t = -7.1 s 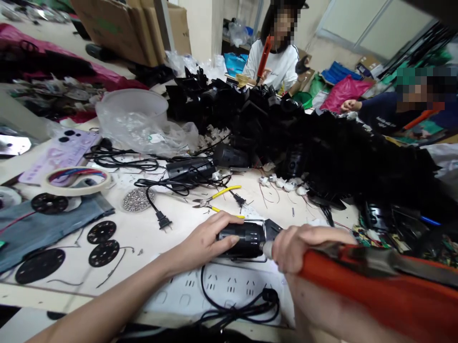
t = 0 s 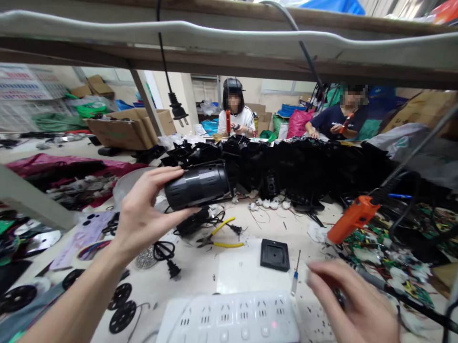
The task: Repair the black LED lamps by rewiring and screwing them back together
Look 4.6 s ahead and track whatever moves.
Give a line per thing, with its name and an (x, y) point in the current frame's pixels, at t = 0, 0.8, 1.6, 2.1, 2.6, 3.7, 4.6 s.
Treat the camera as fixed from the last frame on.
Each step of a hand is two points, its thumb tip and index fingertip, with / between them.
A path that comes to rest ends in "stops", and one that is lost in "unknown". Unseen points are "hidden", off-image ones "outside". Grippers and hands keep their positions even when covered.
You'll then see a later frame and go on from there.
black LED lamp body: (197, 187) (238, 261) (245, 258) (245, 258) (246, 255) (252, 257) (254, 257)
black lamp casing cover: (197, 183) (238, 258) (245, 255) (245, 255) (246, 252) (252, 254) (254, 255)
orange electric screwdriver: (353, 219) (353, 219) (351, 219) (346, 222) (313, 219) (277, 231) (266, 212)
black power cord with plug: (165, 255) (169, 330) (157, 320) stops
black square lamp base: (275, 254) (273, 253) (281, 245) stops
left hand: (195, 204)/(183, 172) (233, 280)/(228, 252) (289, 293)/(289, 273) unknown
right hand: (297, 269)/(296, 262) (272, 260)/(270, 241) (330, 221)/(343, 213) (319, 221)/(327, 217) (343, 221)/(301, 202) (292, 236)/(260, 232) (285, 215)/(259, 213)

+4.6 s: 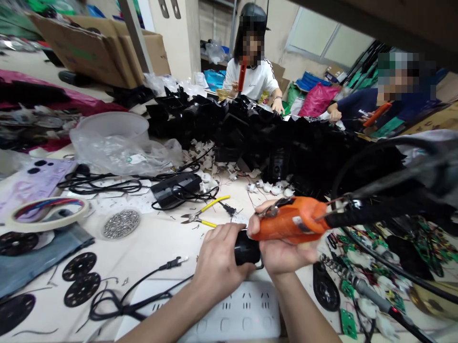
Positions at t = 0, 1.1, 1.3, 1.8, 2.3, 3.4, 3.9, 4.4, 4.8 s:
black LED lamp body: (245, 248) (226, 254) (224, 253) (224, 251) (215, 254) (236, 246) (231, 244) stops
black lamp casing cover: (245, 245) (227, 252) (225, 250) (225, 248) (216, 252) (236, 243) (232, 238) stops
orange electric screwdriver: (290, 220) (245, 219) (238, 221) hidden (240, 272) (354, 212) (385, 248) stops
left hand: (246, 257)/(245, 235) (221, 272)/(220, 230) (222, 271)/(221, 231) (222, 268)/(225, 238) (221, 261)/(227, 239) (223, 268)/(217, 231) (213, 265)/(217, 238) (213, 264)/(216, 232) (215, 265)/(216, 235)
right hand: (321, 232)/(274, 213) (283, 221)/(238, 207) (272, 223)/(232, 208) (320, 292)/(245, 245) (278, 276)/(231, 252) (352, 211)/(367, 206) (213, 262)/(238, 224) (214, 261)/(237, 221) (221, 259)/(238, 223)

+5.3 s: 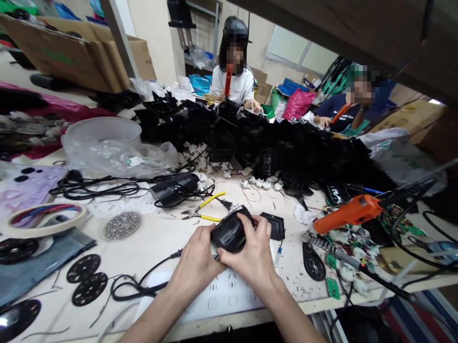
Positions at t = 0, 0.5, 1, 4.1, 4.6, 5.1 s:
black lamp casing cover: (231, 229) (262, 197) (267, 199) (271, 201) stops
black power cord with plug: (136, 285) (136, 285) (136, 285) (136, 285) (149, 290) (133, 293)
left hand: (218, 253)/(216, 228) (219, 253)/(214, 227) (219, 251)/(212, 227) (224, 208)/(218, 211) (236, 216)/(229, 219) (220, 212)/(215, 215)
right hand: (224, 248)/(238, 214) (254, 207)/(269, 187) (269, 206)/(270, 202) (251, 238)/(248, 239) (201, 283)/(193, 293) (163, 263)/(160, 262)

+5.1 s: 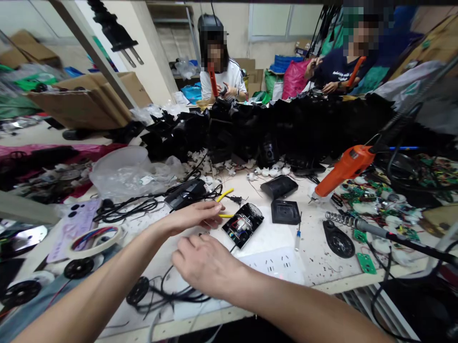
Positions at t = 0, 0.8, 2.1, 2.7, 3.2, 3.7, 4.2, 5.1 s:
black LED lamp body: (243, 225) (253, 227) (252, 226) (251, 226) (251, 225) (249, 223) (248, 219) (243, 218)
black power cord with plug: (172, 289) (310, 289) (312, 296) (307, 293) stops
left hand: (225, 208)/(226, 212) (246, 227)/(245, 223) (243, 222)/(244, 221) (244, 221)/(244, 223) (244, 223)/(244, 214) (242, 221)/(241, 211) (240, 218)/(242, 208) (236, 219)/(238, 206)
right hand: (185, 261)/(183, 261) (302, 264)/(290, 267) (298, 267)/(281, 264) (270, 232)/(270, 230) (269, 225)/(272, 223) (266, 225)/(271, 223) (267, 224)/(271, 221) (266, 223)/(268, 220)

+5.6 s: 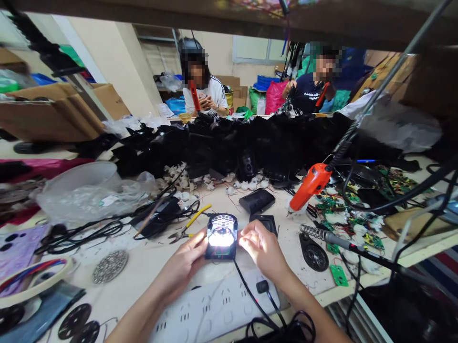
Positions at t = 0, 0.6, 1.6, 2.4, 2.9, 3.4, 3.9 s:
left hand: (210, 237)/(214, 225) (214, 239)/(217, 224) (214, 234)/(222, 223) (219, 231)/(226, 220) (219, 235)/(218, 222) (215, 242)/(215, 224) (213, 236)/(220, 241)

